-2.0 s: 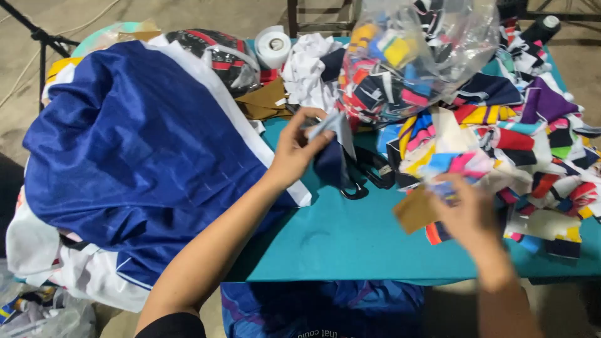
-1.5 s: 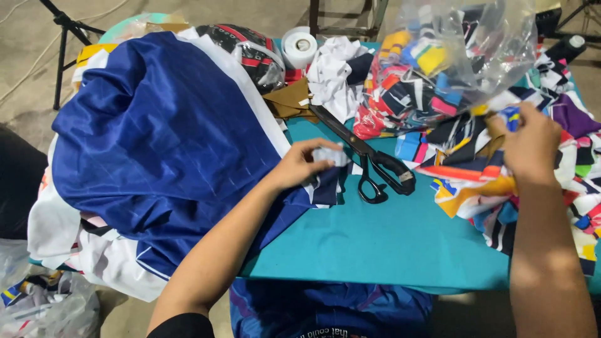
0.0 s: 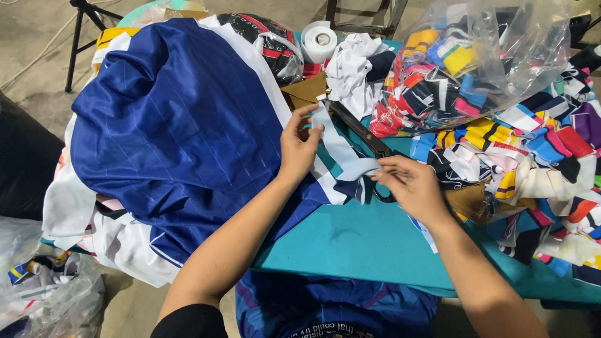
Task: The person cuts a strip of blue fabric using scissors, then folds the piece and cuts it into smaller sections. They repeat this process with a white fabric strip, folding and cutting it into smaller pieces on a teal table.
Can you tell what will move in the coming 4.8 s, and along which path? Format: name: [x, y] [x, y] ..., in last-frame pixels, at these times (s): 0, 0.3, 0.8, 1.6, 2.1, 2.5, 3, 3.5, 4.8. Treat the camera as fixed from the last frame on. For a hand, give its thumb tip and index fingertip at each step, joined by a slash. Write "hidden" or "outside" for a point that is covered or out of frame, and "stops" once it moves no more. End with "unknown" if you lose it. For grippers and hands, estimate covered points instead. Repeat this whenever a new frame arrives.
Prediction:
navy fabric strip with white edges and pale back: [346, 160] [379, 173] [368, 200] [376, 177] [366, 180] [356, 176] [368, 185] [361, 176] [371, 175]
left hand: [317, 128]/[318, 107] [301, 124]/[304, 112] [343, 151]/[361, 135] [347, 137]/[345, 161] [345, 135]/[367, 159] [306, 118]/[314, 134] [330, 134]/[325, 124] [341, 141]/[341, 138] [301, 117]/[294, 118]
right hand: [375, 175]/[375, 163] [461, 187]/[453, 182] [367, 187]/[373, 155] [373, 135]/[368, 122] [353, 146]/[350, 122] [374, 211]/[355, 183] [376, 190]/[371, 145] [352, 176]/[340, 160] [432, 233]/[438, 238]

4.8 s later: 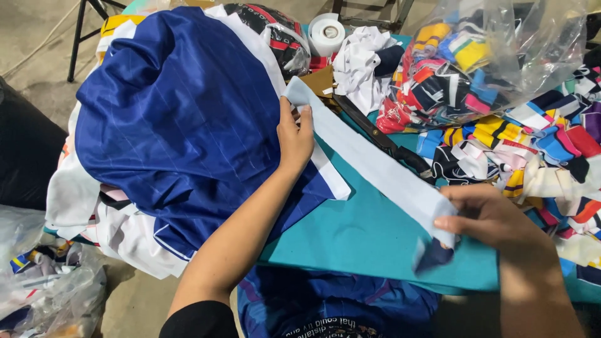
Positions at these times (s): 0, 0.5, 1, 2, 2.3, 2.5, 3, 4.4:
navy fabric strip with white edges and pale back: [377, 167] [373, 176] [354, 123] [345, 153] [347, 149] [345, 149] [348, 138] [367, 148]
left hand: [307, 107]/[300, 109] [321, 129]/[306, 95] [352, 153]/[384, 145] [341, 121]/[342, 133] [338, 114]/[336, 137] [338, 112]/[329, 139] [320, 101]/[315, 134] [358, 137]/[362, 137]
right hand: [437, 226]/[443, 231] [428, 180]/[416, 181] [366, 102]/[358, 108] [346, 166]/[339, 156] [353, 156]/[341, 148] [350, 159]/[340, 150] [357, 150]/[357, 160] [370, 143]/[368, 144]

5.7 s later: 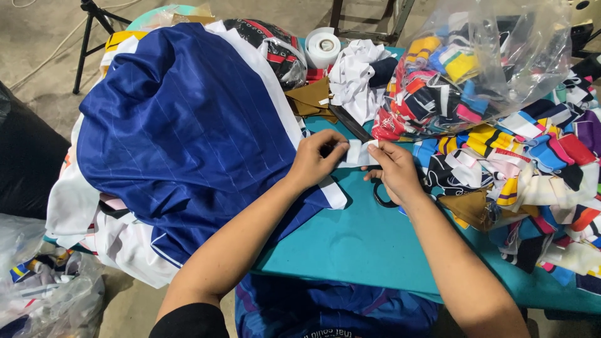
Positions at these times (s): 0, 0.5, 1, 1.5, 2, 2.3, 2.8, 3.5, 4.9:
navy fabric strip with white edges and pale back: [357, 154] [354, 165] [356, 164] [354, 163] [384, 158] [401, 179] [377, 184] [380, 175] [397, 191]
left hand: [346, 144]/[348, 141] [353, 153]/[357, 149] [355, 154]/[353, 151] [354, 153]/[351, 153] [346, 163]/[345, 163] [330, 192]/[315, 193] [304, 179]/[292, 186] [307, 172]/[305, 163] [330, 230]/[334, 229]
right hand: [368, 147]/[364, 152] [363, 155]/[364, 150] [364, 156]/[361, 152] [364, 155]/[363, 151] [436, 140]/[442, 132] [488, 166]/[492, 161] [465, 178]/[470, 169] [463, 171]/[466, 165] [463, 145]/[463, 139]

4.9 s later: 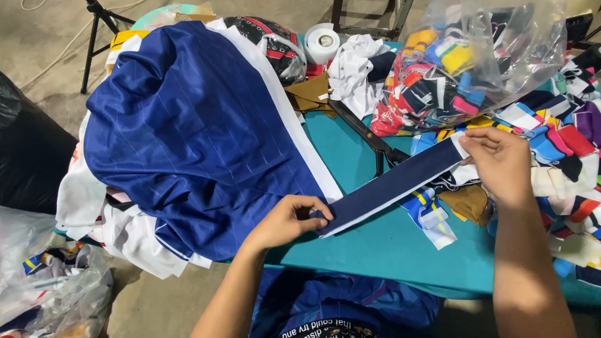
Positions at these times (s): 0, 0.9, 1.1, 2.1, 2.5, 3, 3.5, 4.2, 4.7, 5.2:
navy fabric strip with white edges and pale back: [394, 185] [354, 211] [360, 212] [365, 185] [372, 180] [375, 179] [371, 177] [368, 172] [366, 167] [367, 163]
left hand: [327, 223]/[331, 222] [330, 202]/[335, 194] [339, 210]/[343, 204] unknown
right hand: [461, 139]/[461, 133] [352, 197]/[340, 189] [356, 204]/[336, 169] [360, 167]/[358, 166] [368, 158]/[366, 155] [372, 155]/[370, 150] [368, 156]/[367, 150] [368, 166]/[367, 155] [377, 164]/[377, 152] [384, 155]/[379, 151]

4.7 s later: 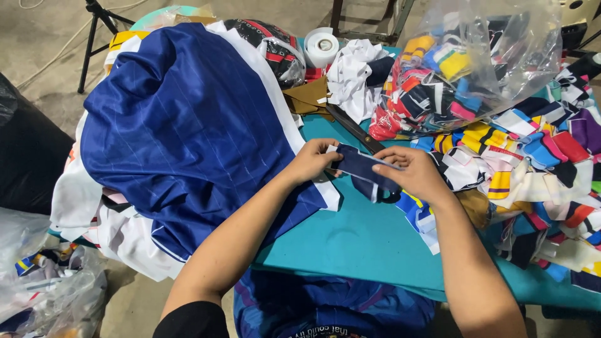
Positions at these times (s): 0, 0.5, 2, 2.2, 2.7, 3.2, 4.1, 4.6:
navy fabric strip with white edges and pale back: [364, 171] [365, 166] [380, 161] [373, 163] [365, 147] [349, 159] [358, 178] [356, 175]
left hand: [342, 156]/[347, 157] [338, 151]/[342, 143] [369, 150]/[370, 157] [378, 156]/[377, 153] [356, 114]/[354, 111] [299, 112]/[300, 106] [311, 168]/[317, 162] [307, 152]/[312, 150]
right hand: [375, 168]/[375, 156] [381, 159]/[377, 154] [398, 156]/[396, 144] [382, 158]/[383, 148] [369, 169]/[365, 162] [379, 193]/[374, 192] [398, 195]/[394, 187] [400, 206]/[398, 197]

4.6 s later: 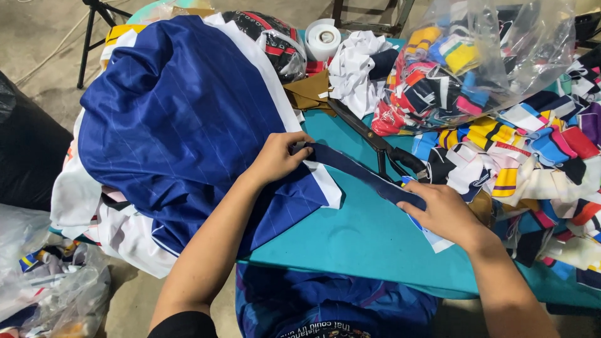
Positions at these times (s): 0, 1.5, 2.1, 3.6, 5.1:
navy fabric strip with white edges and pale back: [359, 171] [334, 174] [329, 171] [339, 162] [333, 169]
left hand: [309, 148]/[313, 145] [316, 161]/[320, 165] [322, 166]/[316, 173] [318, 162]/[322, 153] [316, 154]/[320, 144]
right hand: [403, 202]/[401, 193] [329, 156]/[327, 145] [333, 159]/[326, 144] [351, 144]/[349, 138] [335, 172]/[334, 176]

